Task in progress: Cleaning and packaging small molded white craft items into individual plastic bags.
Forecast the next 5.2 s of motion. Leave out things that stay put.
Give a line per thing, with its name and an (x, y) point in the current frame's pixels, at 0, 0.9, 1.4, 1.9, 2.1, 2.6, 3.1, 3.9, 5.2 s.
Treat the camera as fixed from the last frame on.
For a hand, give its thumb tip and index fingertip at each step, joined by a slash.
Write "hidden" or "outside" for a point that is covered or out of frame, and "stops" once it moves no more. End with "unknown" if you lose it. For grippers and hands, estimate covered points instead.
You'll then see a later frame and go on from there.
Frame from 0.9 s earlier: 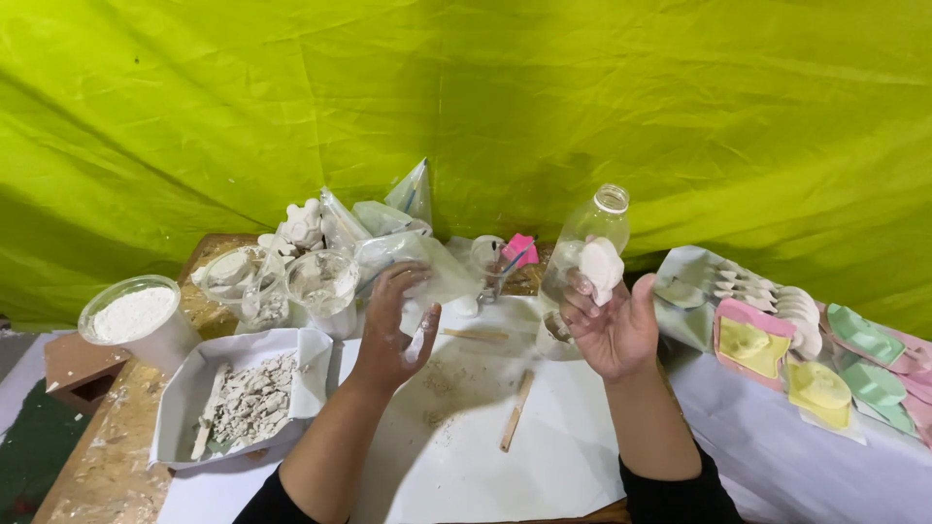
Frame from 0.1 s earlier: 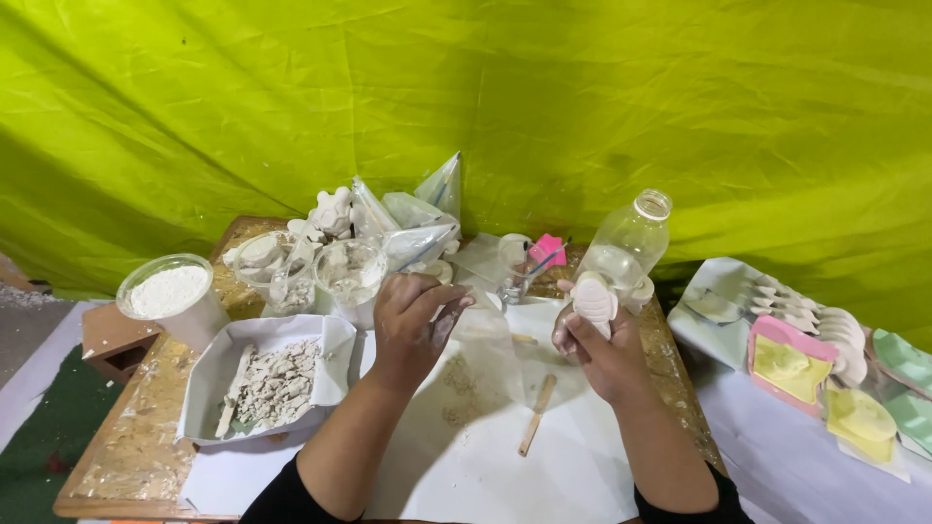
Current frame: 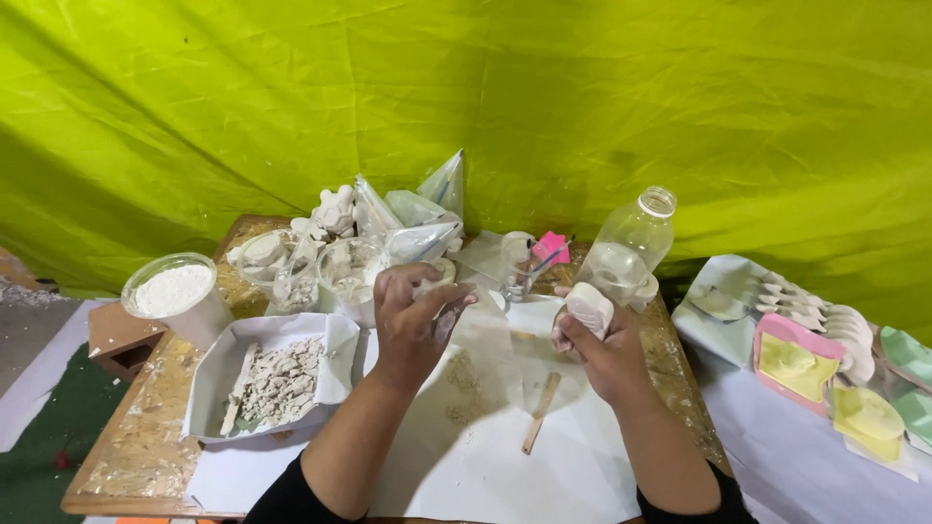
white fish-shaped plaster figure: (588, 309) (580, 309) (579, 306) (563, 321) (564, 320) (562, 322) (558, 317) (548, 341) (533, 324)
small clear plastic bag: (502, 338) (501, 327) (494, 325) (503, 349) (503, 349) (495, 354) (495, 352) (503, 355) (503, 419)
left hand: (471, 296)/(462, 294) (495, 310)/(481, 286) (468, 285)/(462, 268) (488, 312)/(508, 293) (485, 309)/(503, 290) (483, 300)/(487, 277) (486, 303)/(479, 269) (504, 321)/(488, 316) (519, 357)/(523, 359)
right hand: (564, 322)/(560, 289) (551, 322)/(553, 297) (564, 315)/(561, 325) (577, 305)/(565, 321) (546, 337)/(550, 317) (544, 342)/(545, 314) (540, 350)/(543, 306) (529, 353)/(533, 323) (541, 342)/(539, 310)

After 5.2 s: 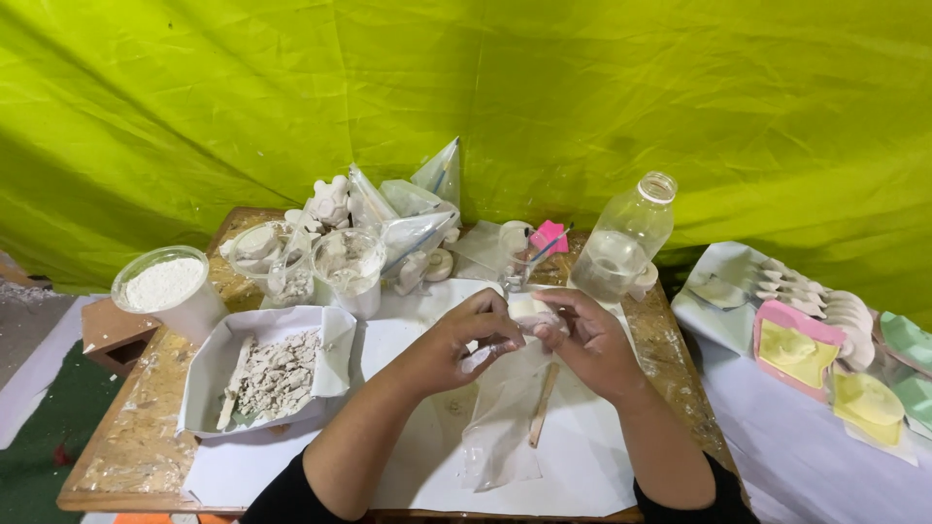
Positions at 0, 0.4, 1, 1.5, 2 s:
white fish-shaped plaster figure: (532, 311) (537, 320) (511, 351) (510, 319) (517, 316)
small clear plastic bag: (502, 408) (512, 409) (470, 409) (481, 384) (514, 374)
left hand: (517, 345)/(522, 346) (517, 339)/(521, 342) (508, 327)/(518, 320) (515, 326)/(520, 330) (509, 317)/(517, 318)
right hand: (540, 330)/(538, 297) (553, 329)/(545, 291) (528, 349)/(526, 335) (534, 323)/(540, 313) (563, 317)/(568, 278)

